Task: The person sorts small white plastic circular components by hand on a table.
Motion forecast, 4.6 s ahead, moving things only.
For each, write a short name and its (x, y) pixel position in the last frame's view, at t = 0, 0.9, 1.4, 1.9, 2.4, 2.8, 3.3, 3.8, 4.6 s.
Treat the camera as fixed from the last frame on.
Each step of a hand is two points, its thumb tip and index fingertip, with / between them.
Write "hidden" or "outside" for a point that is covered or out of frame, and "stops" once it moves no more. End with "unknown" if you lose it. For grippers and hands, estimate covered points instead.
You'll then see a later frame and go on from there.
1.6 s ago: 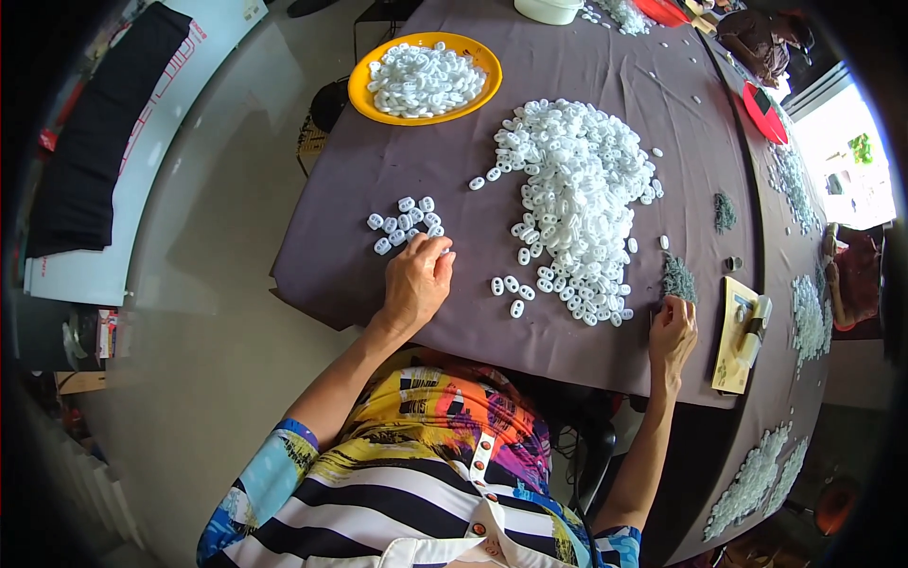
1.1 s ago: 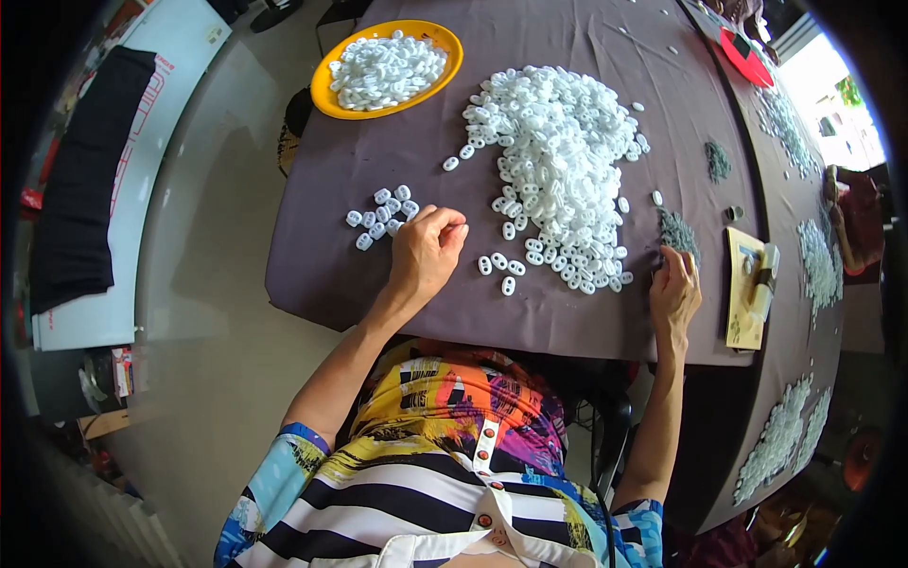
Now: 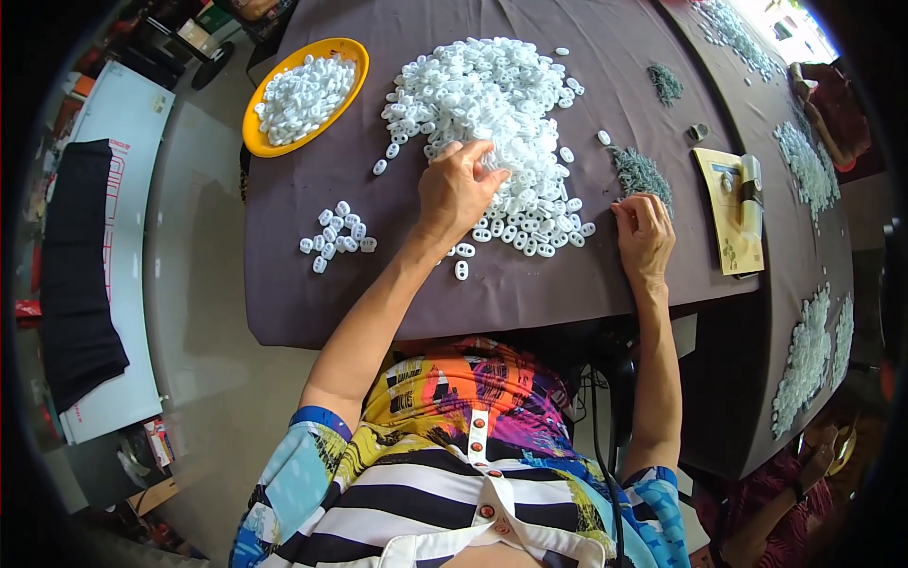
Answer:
small white plastic plunger insert: hidden hidden hidden (481, 156) (455, 242) (473, 261) (475, 266) stops
left hand: (491, 169)/(487, 151) (486, 182)/(487, 169) (490, 180)/(492, 169) (482, 166)/(481, 160) (451, 243)/(461, 251) (468, 259)/(475, 261) (471, 262)/(479, 266) (469, 264)/(475, 273) (466, 267)/(471, 274)
right hand: (621, 205)/(629, 206) (623, 200)/(624, 194) (627, 200)/(625, 193) (637, 199)/(631, 185) (571, 228)/(565, 219) (483, 264)/(480, 263) (488, 264)/(483, 260) (488, 266)/(484, 262) (486, 269)/(486, 268)

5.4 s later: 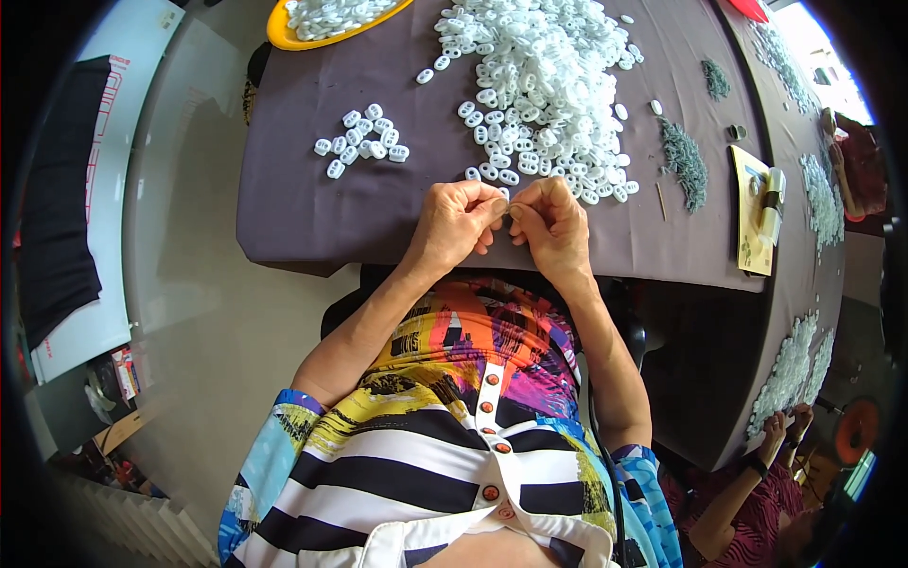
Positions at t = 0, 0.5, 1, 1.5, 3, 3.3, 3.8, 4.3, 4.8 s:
white oval two-hole plastic shell: (509, 177) (509, 177) (509, 177) (505, 178) (509, 173) (518, 182) (517, 189) (509, 193) (505, 196)
small white plastic plunger insert: (505, 206) (504, 203) (488, 191) (489, 184) (500, 178) (510, 188) hidden hidden hidden
tiny gray metal spring: (509, 207) (508, 206) (491, 193) (493, 183) hidden hidden hidden hidden hidden
left hand: (505, 198)/(507, 209) (503, 194)/(506, 203) (486, 185)/(491, 192) (485, 181)/(488, 183) (496, 173)/(498, 179) (506, 183)/(508, 193) (508, 180)/(502, 203) (497, 176)/(501, 196) (496, 181)/(499, 206)
right hand: (516, 207)/(521, 204) (516, 205)/(512, 201) (516, 196)/(508, 189) (515, 181)/(514, 172) (500, 196)/(509, 162) (511, 198)/(516, 168) (511, 201)/(513, 172) (504, 205)/(506, 174) (503, 206)/(502, 182)

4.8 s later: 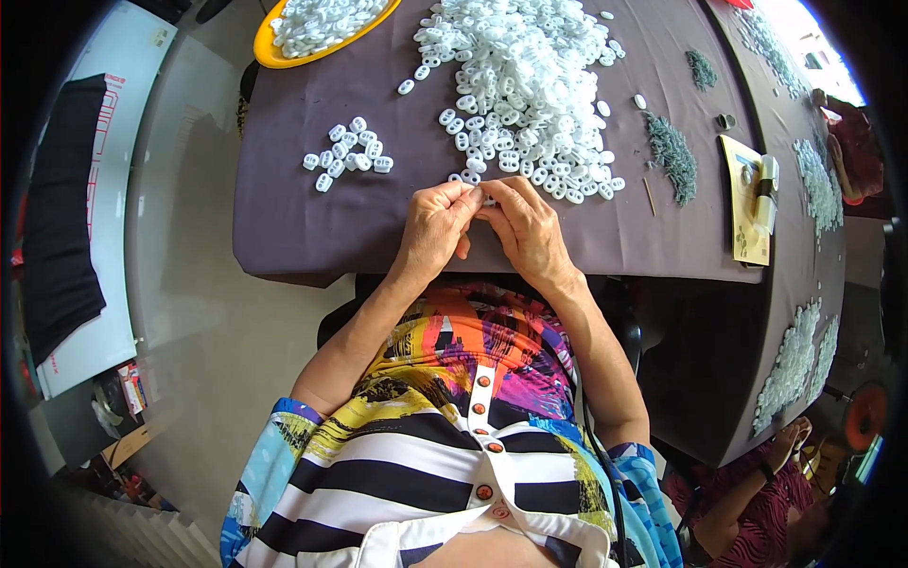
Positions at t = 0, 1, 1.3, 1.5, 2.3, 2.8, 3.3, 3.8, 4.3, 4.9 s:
white oval two-hole plastic shell: (488, 200) (484, 201) (482, 202) (481, 202) (484, 203) (482, 208) (474, 207) (466, 206) (398, 183) (399, 176)
left hand: (479, 186)/(484, 211) (462, 195)/(478, 208) (470, 191)/(484, 209) (470, 188)/(481, 213) (474, 190)/(481, 212) (476, 198)/(481, 218) (471, 197)/(483, 212) (451, 195)/(458, 210) (392, 176)/(397, 188) (396, 160)/(390, 167)
right hand: (488, 210)/(486, 186) (470, 223)/(471, 202) (481, 218)/(480, 197) (483, 215)/(481, 190) (478, 217)/(479, 183) (479, 219)/(478, 195) (479, 221)/(478, 203) (609, 191)/(609, 178) (651, 165)/(653, 164) (666, 169)/(665, 169)

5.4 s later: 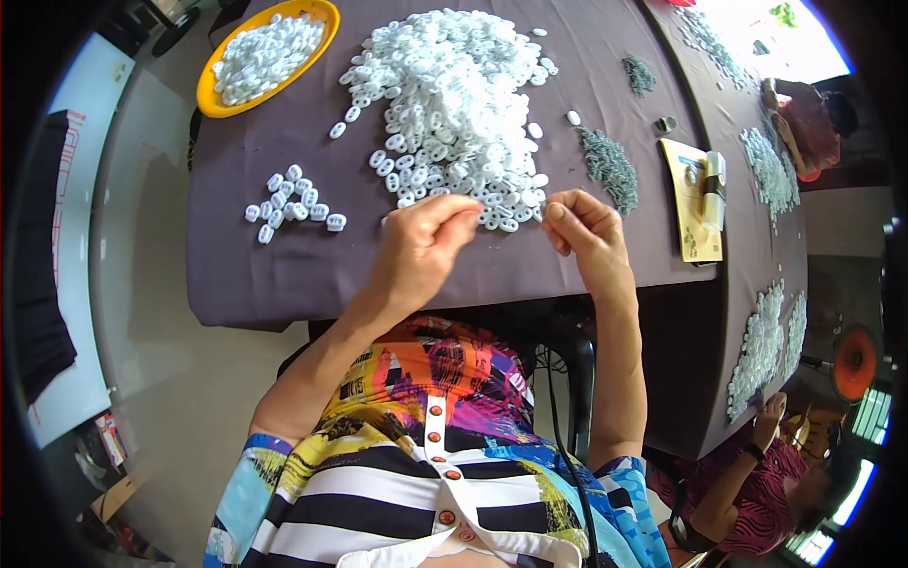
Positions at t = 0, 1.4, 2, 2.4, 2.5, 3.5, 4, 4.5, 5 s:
tiny gray metal spring: (545, 207) (498, 238) (490, 234) (491, 236) (488, 236) (469, 242) (459, 245) hidden hidden
left hand: (471, 218)/(473, 212) (488, 230)/(488, 239) (482, 228)/(486, 240) (485, 228)/(488, 240) (481, 227)/(483, 241) (470, 226)/(473, 243) (457, 238)/(462, 253) (428, 186)/(424, 186) (456, 184)/(452, 171)
right hand: (554, 202)/(548, 209) (503, 240)/(499, 246) (495, 239)/(491, 243) (496, 241)/(494, 245) (492, 242)/(491, 245) (528, 233)/(532, 213) (472, 248)/(471, 241) (480, 235)/(479, 233) (477, 237)/(478, 233)

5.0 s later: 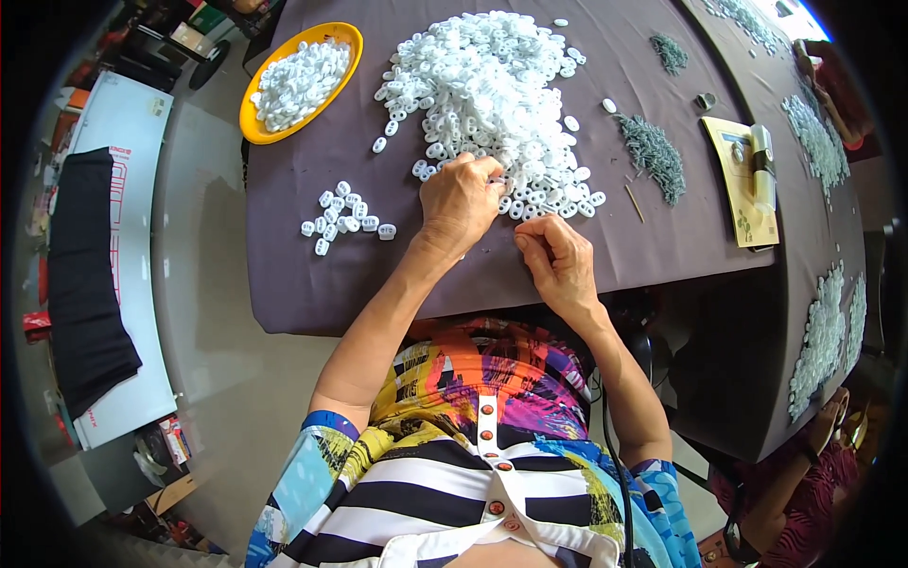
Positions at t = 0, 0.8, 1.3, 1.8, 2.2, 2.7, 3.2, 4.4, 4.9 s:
white oval two-hole plastic shell: (457, 249) (457, 249) (457, 249) (457, 249) (457, 249) (457, 249) (457, 249) (494, 225) (490, 225)
small white plastic plunger insert: (501, 179) (501, 240) (499, 251) (497, 251) (497, 251) (495, 249) (418, 245) (478, 238) (474, 240)
tiny gray metal spring: hidden (505, 237) (504, 248) (502, 248) (501, 249) (498, 247) (421, 236) (482, 232) (479, 236)
left hand: (500, 186)/(494, 173) (494, 236)/(502, 228) (493, 242)/(497, 241) (494, 241)/(495, 242) (494, 243)/(496, 243) (490, 244)/(493, 242) (408, 236)/(413, 238) (467, 232)/(471, 230) (467, 235)/(470, 235)
right hand: (524, 237)/(525, 232) (510, 236)/(508, 233) (512, 242)/(507, 241) (510, 244)/(504, 245) (509, 246)/(504, 249) (504, 245)/(500, 250) (480, 251)/(475, 243) (508, 223)/(495, 220) (504, 226)/(497, 222)

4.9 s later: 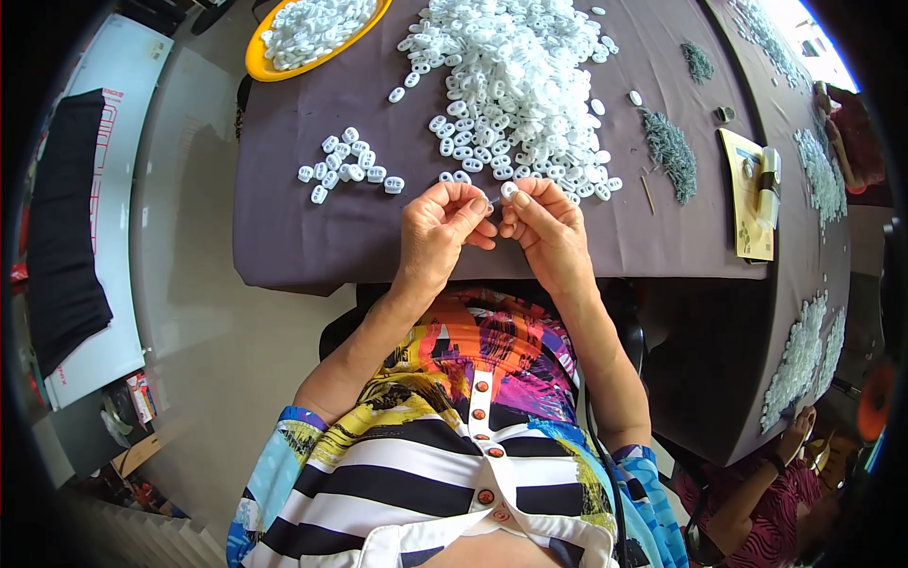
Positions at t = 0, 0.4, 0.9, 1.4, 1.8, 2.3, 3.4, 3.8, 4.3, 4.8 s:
white oval two-hole plastic shell: (509, 190) (501, 190) (498, 193) (495, 197) (489, 201) (488, 200) (498, 210) (493, 216) (493, 214) (479, 221)
left hand: (482, 198)/(484, 198) (482, 198)/(483, 197) (480, 197)/(479, 199) (479, 200)/(480, 205) (481, 200)/(481, 208) (481, 199)/(483, 200) (486, 196)/(499, 205) (480, 201)/(496, 214) (484, 198)/(499, 216) (469, 207)/(485, 229)
right hand: (522, 194)/(515, 189) (512, 196)/(512, 190) (503, 199)/(506, 190) (500, 202)/(502, 193) (495, 205)/(495, 197) (493, 208)/(493, 198) (492, 222)/(496, 194) (490, 224)/(489, 199) (493, 224)/(494, 200) (481, 233)/(484, 209)

